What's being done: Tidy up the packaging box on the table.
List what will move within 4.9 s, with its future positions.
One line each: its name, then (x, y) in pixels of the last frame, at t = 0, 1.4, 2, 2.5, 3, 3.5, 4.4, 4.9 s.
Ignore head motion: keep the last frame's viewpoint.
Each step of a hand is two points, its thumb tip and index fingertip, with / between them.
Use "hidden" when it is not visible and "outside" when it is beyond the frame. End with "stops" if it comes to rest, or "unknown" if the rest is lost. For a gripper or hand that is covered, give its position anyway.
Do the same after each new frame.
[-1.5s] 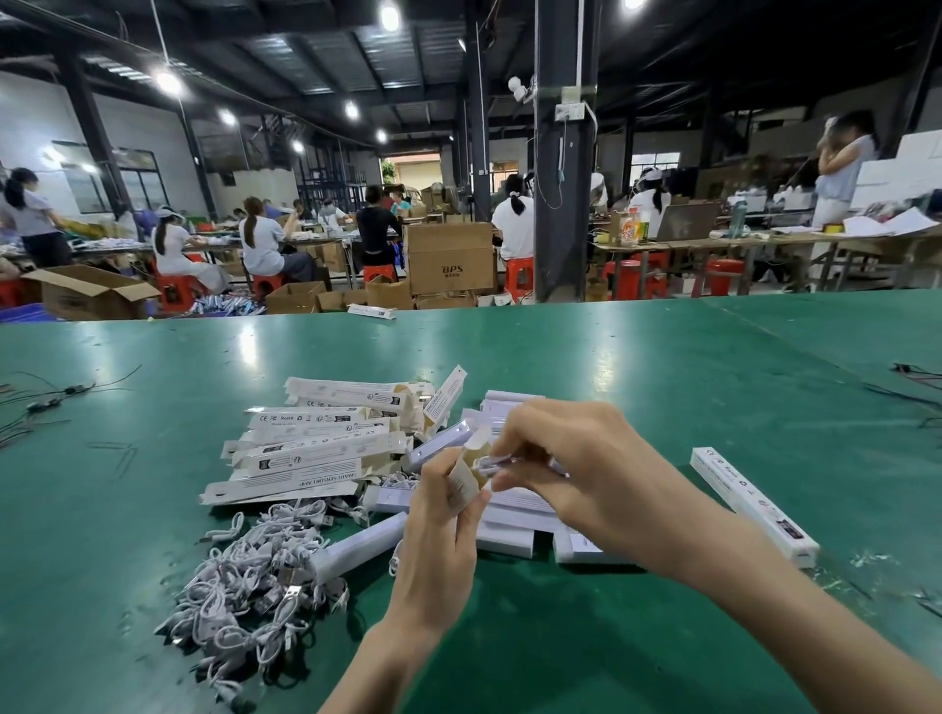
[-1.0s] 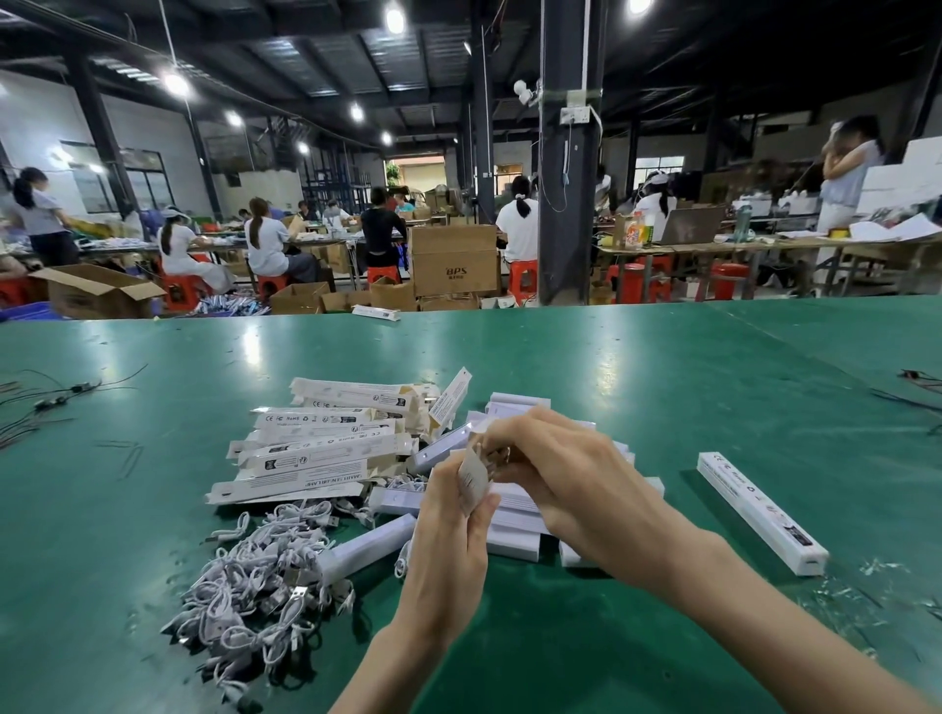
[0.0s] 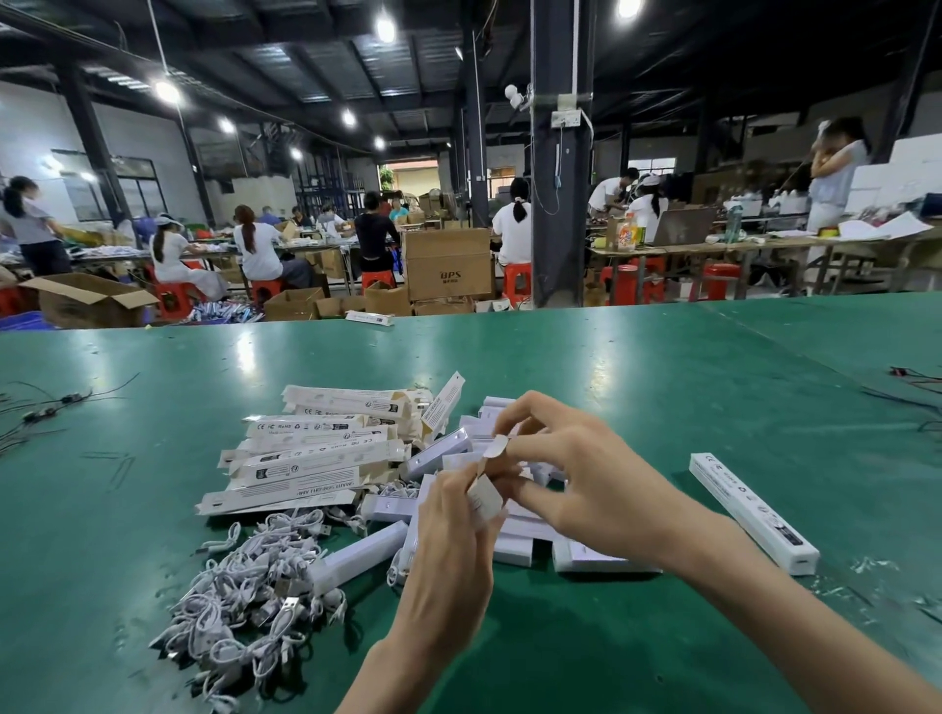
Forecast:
long white packaging box: (486, 498) (509, 538) (512, 550) (515, 545) (516, 549) (520, 548) (526, 543) (532, 535)
left hand: (504, 509)/(502, 465) (515, 494)/(472, 448) (493, 483)/(499, 454) (508, 483)/(510, 459) (509, 487)/(494, 450) (515, 488)/(510, 459) (558, 543)/(522, 447) (556, 547)/(517, 453)
right hand: (496, 476)/(482, 478) (490, 479)/(468, 456) (503, 485)/(504, 463) (515, 422)/(500, 414) (504, 460)/(502, 455) (514, 469)/(507, 463) (524, 447)/(530, 450) (527, 445)/(539, 447)

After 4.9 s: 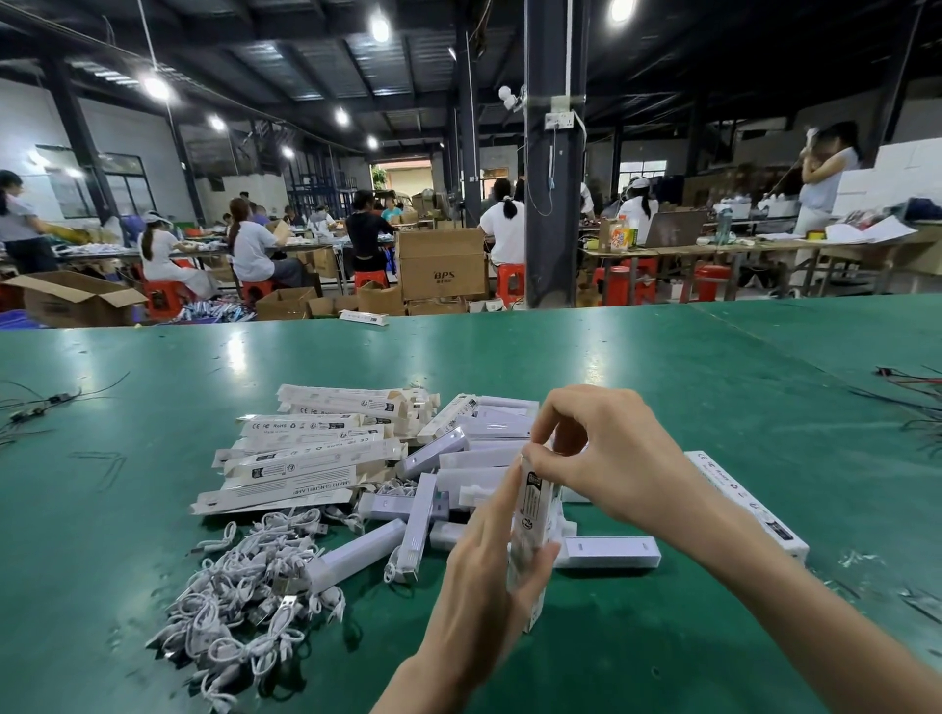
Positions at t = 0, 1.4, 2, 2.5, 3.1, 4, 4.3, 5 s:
long white packaging box: (530, 533) (663, 444) (696, 486) (723, 521) stops
long white packaging box: (311, 461) (311, 461) (311, 461) (311, 461) (311, 461) (536, 467) (589, 549) (552, 512)
left hand: (553, 545)/(515, 452) (553, 532)/(533, 473) (483, 528)/(489, 498) (409, 497)/(426, 464) (354, 451)/(344, 431) (524, 474)/(513, 430) (552, 532)/(558, 500) (557, 521)/(527, 462)
right hand: (525, 444)/(537, 446) (640, 416)/(654, 432) (665, 472)/(667, 449) (571, 537)/(559, 529) (553, 549)/(543, 542) (567, 515)/(558, 485) (532, 532)/(519, 490) (541, 523)/(550, 479)

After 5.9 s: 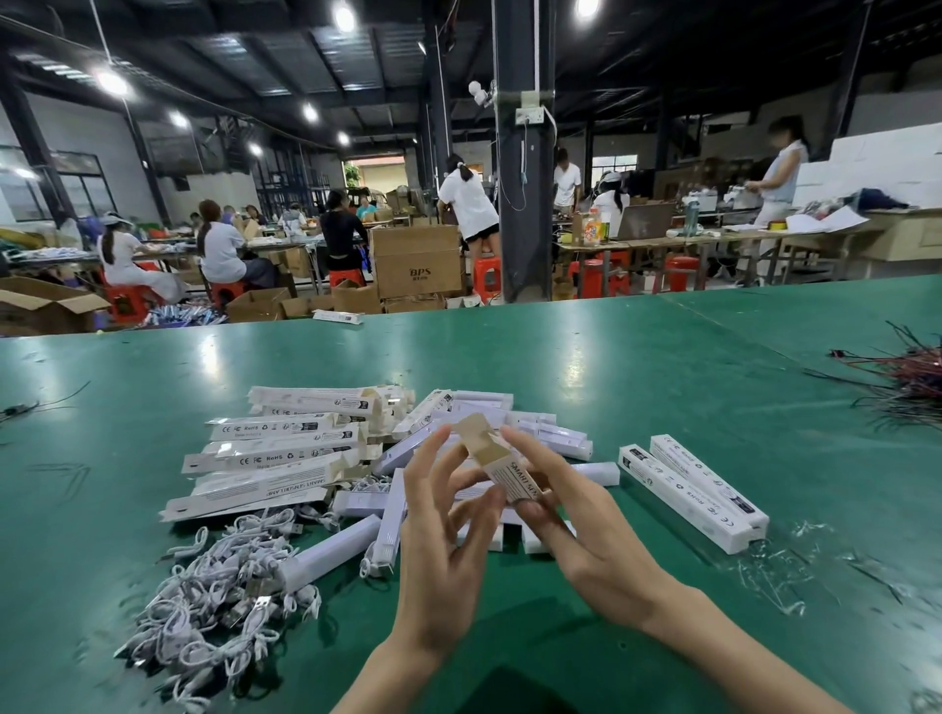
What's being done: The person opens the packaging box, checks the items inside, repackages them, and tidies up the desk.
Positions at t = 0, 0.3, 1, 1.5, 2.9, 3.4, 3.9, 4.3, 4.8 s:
long white packaging box: (508, 474) (544, 508) (569, 543) (562, 552) (530, 517) (534, 517) (504, 488) (439, 502) (438, 507)
white LED light bar: (559, 539) (559, 539) (559, 539) (559, 539) (559, 539) (559, 539) (559, 539) (570, 542) (546, 454)
left hand: (499, 491)/(456, 430) (509, 491)/(492, 444) (515, 495)/(505, 445) (489, 482)/(503, 468) (498, 490)/(499, 490) (508, 494)/(506, 499) (492, 511)/(465, 440) (448, 489)/(451, 487) (461, 503)/(455, 492)
right hand: (518, 498)/(499, 426) (522, 497)/(520, 425) (541, 514)/(520, 453) (540, 526)/(509, 465) (533, 524)/(495, 463) (522, 525)/(496, 476) (511, 510)/(523, 468) (537, 510)/(533, 481) (535, 452)/(550, 428)

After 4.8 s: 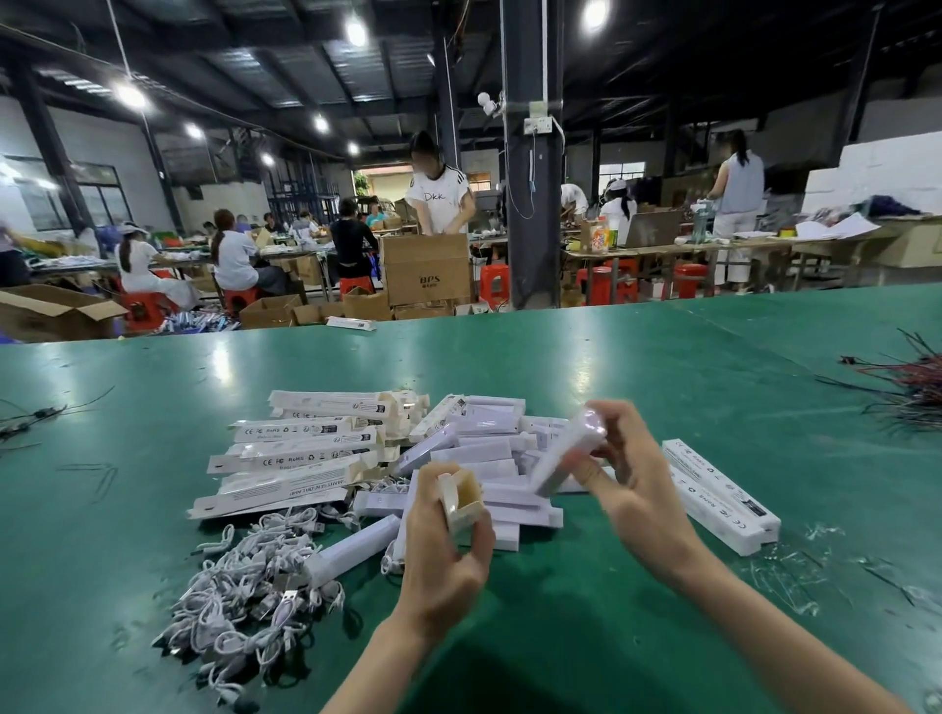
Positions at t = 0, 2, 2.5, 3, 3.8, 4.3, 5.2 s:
long white packaging box: (461, 504) hidden hidden (466, 499) (461, 480) (460, 480) (457, 488)
coiled white USB cable: hidden hidden hidden (430, 422) (494, 396) (475, 436) hidden
right hand: (553, 452)/(567, 430) (353, 591)/(334, 573) (352, 584)/(337, 567) (422, 445)/(397, 351) (501, 415)/(464, 353) (483, 448)/(486, 433) (458, 468)/(466, 463)

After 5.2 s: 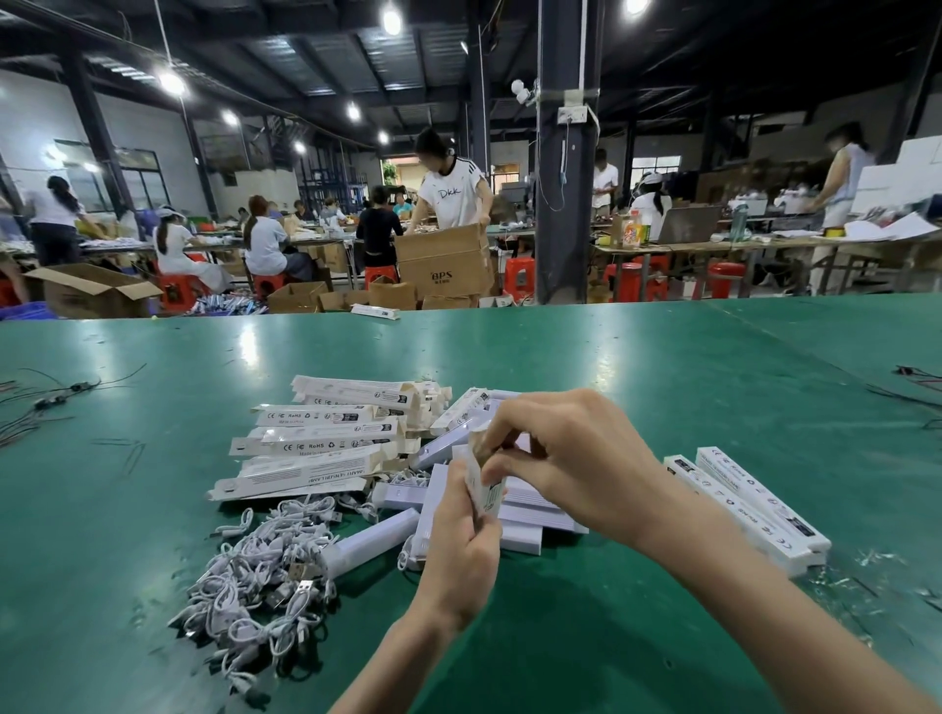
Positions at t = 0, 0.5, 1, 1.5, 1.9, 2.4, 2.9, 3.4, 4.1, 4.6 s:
long white packaging box: (481, 487) (483, 487) (505, 517) (505, 524) (498, 539) (501, 533) (502, 535) (499, 537) (503, 536) (595, 450)
left hand: (493, 513)/(511, 462) (500, 505)/(521, 454) (467, 452)/(536, 486) (491, 452)/(538, 454) (479, 465)/(522, 479) (476, 445)/(521, 443) (474, 442)/(531, 459) (468, 443)/(522, 485) (474, 454)/(526, 462) (551, 527)/(546, 498)
right hand: (485, 467)/(494, 463) (486, 484)/(477, 492) (487, 450)/(477, 424) (492, 460)/(471, 428) (486, 464)/(469, 452) (501, 453)/(492, 447) (506, 457)/(497, 456) (486, 449)/(492, 452) (497, 476)/(502, 466) (562, 406)/(558, 388)

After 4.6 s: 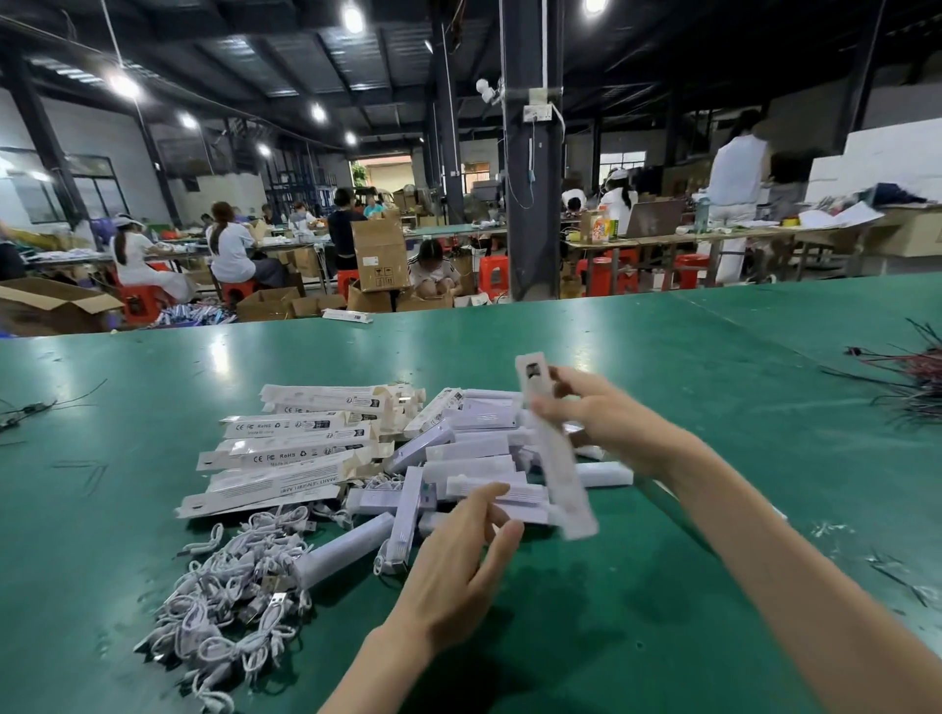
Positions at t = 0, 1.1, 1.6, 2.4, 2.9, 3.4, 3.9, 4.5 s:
long white packaging box: (555, 445) (737, 480) stops
long white packaging box: (272, 484) (271, 481) (282, 483) (542, 513) (521, 489) (559, 526) (612, 587) (631, 635)
left hand: (519, 522)/(516, 493) (320, 456)/(322, 432) (348, 486)/(338, 461) (558, 529)/(517, 466) (527, 504)/(517, 479) (507, 499)/(455, 465) (517, 501)/(518, 481) (526, 550)/(529, 502)
right hand: (527, 403)/(523, 386) (642, 423)/(663, 394) (591, 496)/(569, 476) (531, 518)/(515, 466) (523, 529)/(507, 498) (526, 534)/(518, 456) (551, 566)/(515, 472) (527, 584)/(526, 532)

